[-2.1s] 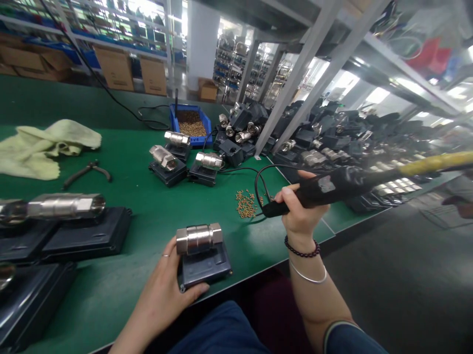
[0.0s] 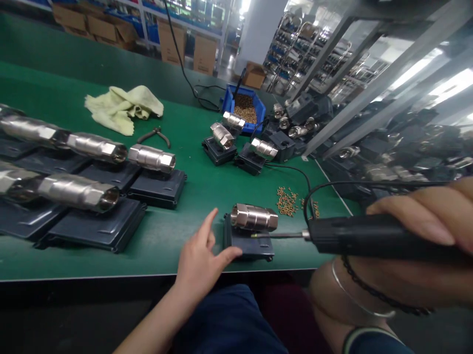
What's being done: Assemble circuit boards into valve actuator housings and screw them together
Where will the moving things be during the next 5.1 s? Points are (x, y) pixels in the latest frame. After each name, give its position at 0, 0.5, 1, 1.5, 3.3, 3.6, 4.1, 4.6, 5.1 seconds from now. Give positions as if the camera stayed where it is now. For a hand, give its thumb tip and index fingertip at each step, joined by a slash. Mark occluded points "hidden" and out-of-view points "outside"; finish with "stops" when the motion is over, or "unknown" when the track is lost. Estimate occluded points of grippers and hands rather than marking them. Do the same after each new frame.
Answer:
black corded electric screwdriver: hidden (293, 133) (263, 128) (258, 141) (416, 331) hidden (350, 211) (440, 197) (438, 216)
left hand: (240, 244)/(216, 210) (245, 242)/(239, 224) (244, 239)/(238, 227) (245, 237)/(238, 222) (228, 258)/(228, 261) (220, 252)/(214, 230) (247, 271)/(247, 216) (236, 258)/(237, 213) (227, 252)/(230, 214)

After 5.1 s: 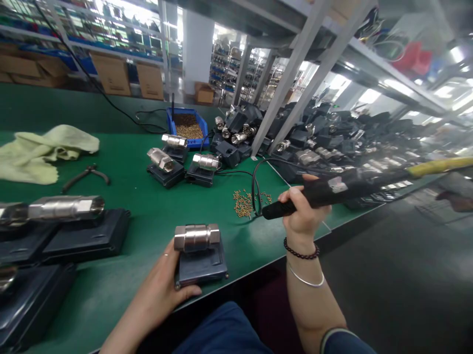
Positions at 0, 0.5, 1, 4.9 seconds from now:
black corded electric screwdriver: (325, 192) (341, 206) (351, 246) (219, 216)
dark actuator housing with steel valve: (200, 256) (197, 245) (197, 245) hidden
dark actuator housing with steel valve: (26, 305) (26, 305) (26, 305) outside
left hand: (192, 281)/(188, 239) (186, 269)/(175, 243) (228, 276)/(231, 268) (25, 317)/outside
right hand: (290, 188)/(302, 181) (307, 202)/(320, 185) (375, 249)/(378, 207) (259, 200)/(255, 199)

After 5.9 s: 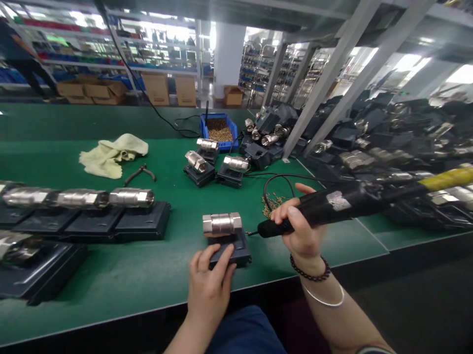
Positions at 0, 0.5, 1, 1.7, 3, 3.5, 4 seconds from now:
black corded electric screwdriver: (325, 207) (385, 253) (390, 285) (331, 215) (377, 240) (344, 280) hidden
left hand: (225, 261)/(229, 247) (248, 277)/(249, 266) (257, 289)/(261, 285) (227, 259)/(227, 248) (249, 278)/(244, 264) (254, 284)/(253, 285) (230, 258)/(201, 221)
right hand: (288, 207)/(296, 188) (436, 238)/(410, 188) outside/(417, 208) (291, 230)/(289, 193) (379, 236)/(371, 196) unknown

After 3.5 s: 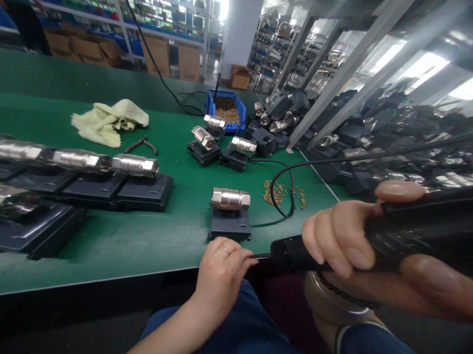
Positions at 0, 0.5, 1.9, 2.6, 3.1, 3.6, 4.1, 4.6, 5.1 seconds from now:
black corded electric screwdriver: (384, 239) hidden (318, 131) (377, 164) (377, 192) (379, 254) (269, 193) (239, 155) (403, 172)
left hand: (257, 255)/(253, 257) (229, 234)/(203, 197) (224, 228)/(204, 198) (215, 227)/(205, 206) (258, 246)/(260, 241) (241, 257)/(240, 249) (226, 250)/(220, 201) (229, 248)/(222, 203) (210, 222)/(213, 207)

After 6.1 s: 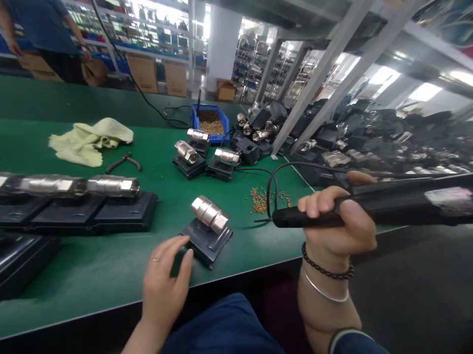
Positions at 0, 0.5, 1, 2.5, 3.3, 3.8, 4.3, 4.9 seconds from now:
black corded electric screwdriver: (373, 205) (330, 200) (369, 261) (273, 163) (229, 208) (229, 208) (229, 208) (250, 187)
dark actuator housing with steel valve: (208, 231) (206, 230) (205, 227) (208, 232) (234, 232) (365, 208) hidden hidden
dark actuator housing with steel valve: (121, 203) (121, 203) (121, 203) (121, 203) (121, 203) (121, 203) (122, 206) (161, 226)
left hand: (188, 250)/(190, 237) (210, 259)/(215, 247) (238, 256)/(241, 249) (210, 249)/(208, 235) unknown
right hand: (339, 202)/(350, 177) (291, 196)/(305, 179) (465, 297)/(423, 215) (255, 170)/(246, 151) (228, 225)/(226, 190) (367, 192)/(373, 192) unknown

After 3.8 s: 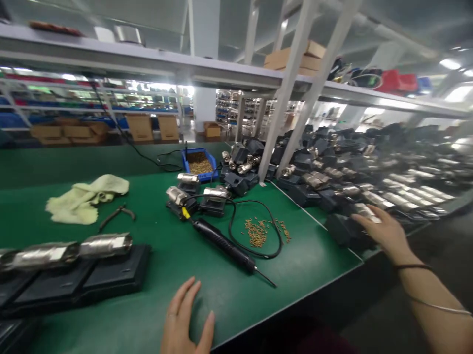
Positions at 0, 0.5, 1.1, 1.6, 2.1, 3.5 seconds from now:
black corded electric screwdriver: (225, 246) (225, 246) (240, 222) (307, 215) (309, 220) hidden
dark actuator housing with steel valve: (115, 264) (114, 266) (154, 283) (164, 281) (166, 281) (175, 280)
left hand: (202, 309)/(198, 285) (133, 287)/(122, 267) (168, 306)/(162, 284) (179, 304)/(176, 282) (180, 305)/(175, 282) (192, 310)/(178, 291)

